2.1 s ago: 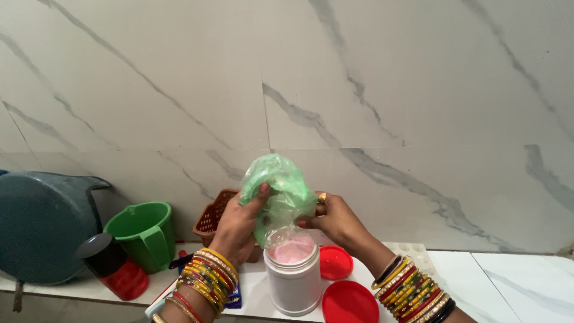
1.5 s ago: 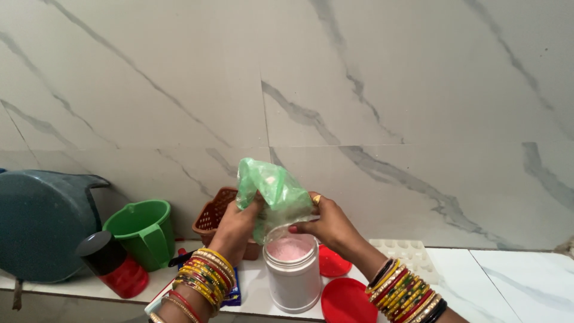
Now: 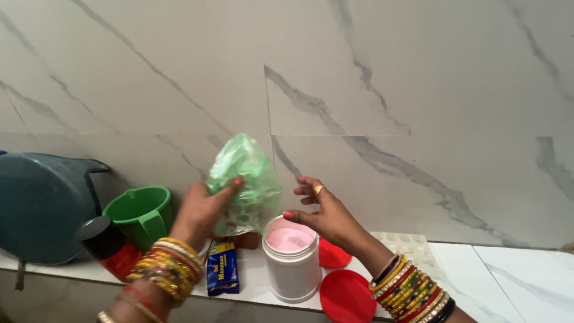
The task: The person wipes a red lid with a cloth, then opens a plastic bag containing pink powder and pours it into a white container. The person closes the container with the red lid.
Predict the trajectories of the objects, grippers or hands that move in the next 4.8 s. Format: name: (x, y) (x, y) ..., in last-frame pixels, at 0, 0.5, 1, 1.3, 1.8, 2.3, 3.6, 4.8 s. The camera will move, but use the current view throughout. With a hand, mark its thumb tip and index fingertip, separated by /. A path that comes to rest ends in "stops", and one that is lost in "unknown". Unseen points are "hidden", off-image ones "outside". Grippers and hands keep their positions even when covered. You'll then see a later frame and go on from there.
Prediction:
green plastic bag: (244, 184) (228, 268) outside stops
white plastic container: (292, 262) (292, 262) (292, 262) (292, 262) (292, 262) (290, 259) (287, 253) (297, 243)
small red perforated inner lid: (334, 254) (334, 254) (316, 252) (314, 252) (319, 232) (324, 230) (269, 207) hidden
left hand: (237, 183)/(233, 200) (205, 264)/(208, 236) outside/(247, 319) outside (285, 259)/(276, 245) (301, 262)/(249, 210) (234, 193)/(236, 192) outside
right hand: (287, 215)/(300, 181) (319, 240)/(314, 233) (317, 268)/(318, 257) (317, 265)/(321, 260) (328, 228)/(326, 234) (330, 223)/(329, 228) (264, 265)/(293, 202) outside

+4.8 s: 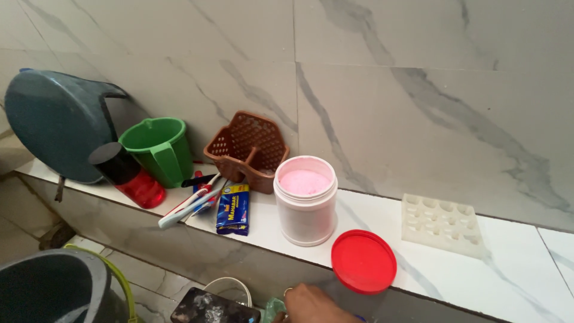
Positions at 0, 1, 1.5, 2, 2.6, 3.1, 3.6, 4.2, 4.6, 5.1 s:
white plastic container: (306, 203) (306, 203) (310, 202) (299, 201) (303, 211) (303, 206) (306, 208) (295, 203) (301, 221) (301, 221)
small red perforated inner lid: hidden (280, 214) (329, 129) (324, 128) (341, 139) (341, 135) (340, 141) (325, 139) (304, 158) (296, 172)
left hand: outside (263, 209)/(292, 180) (320, 217)/(281, 147) (318, 212)/(283, 154) (317, 217)/(287, 157) (319, 217)/(279, 144) (324, 209)/(285, 132) (302, 189)/(278, 131) (301, 180)/(288, 143) (295, 193)/(278, 152)
right hand: (289, 316)/(298, 310) (309, 203)/(305, 177) (324, 148)/(335, 132) (332, 148)/(334, 134) (346, 156)/(356, 139) (342, 159)/(356, 138) (347, 163)/(359, 139) (349, 142)/(350, 125) (338, 146)/(333, 137) (331, 163)/(324, 153)

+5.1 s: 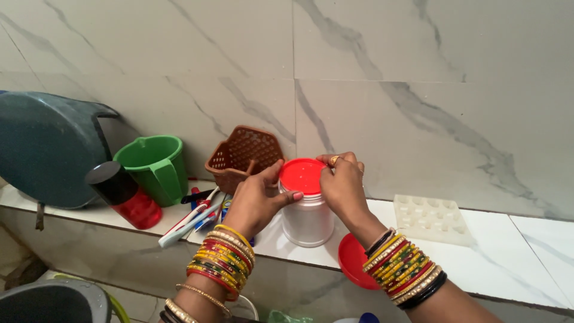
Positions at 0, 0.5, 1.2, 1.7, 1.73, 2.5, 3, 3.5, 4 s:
large red screw lid: (361, 261) (361, 261) (361, 261) (361, 261) (361, 261) (361, 261) (353, 240) (359, 175) (309, 170)
left hand: (300, 197)/(280, 162) (295, 188)/(281, 166) (297, 188)/(282, 165) (323, 169)/(319, 153) (324, 170)/(320, 154) (326, 170)/(322, 153) (361, 178)/(366, 162) (378, 213)/(380, 151) (330, 183)/(304, 138)
right hand: (327, 169)/(319, 162) (330, 169)/(320, 161) (330, 167)/(319, 159) (329, 167)/(314, 159) (329, 167)/(314, 159) (336, 170)/(335, 174) (372, 264)/(364, 253) (375, 165)/(361, 169) (336, 179)/(330, 162)

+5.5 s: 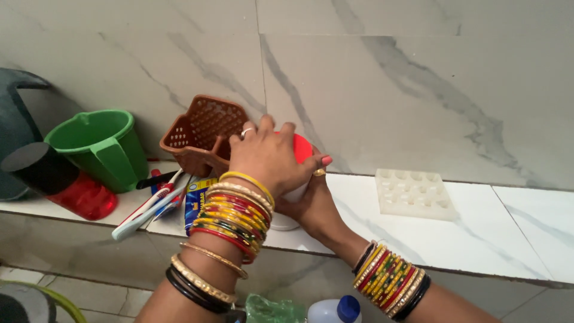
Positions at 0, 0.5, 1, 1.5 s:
left hand: (324, 159)/(290, 133) (316, 169)/(312, 146) (313, 170)/(289, 131) (317, 174)/(301, 136)
right hand: (267, 201)/(298, 143) (263, 207)/(286, 151) (263, 205)/(302, 142) (264, 206)/(301, 144)

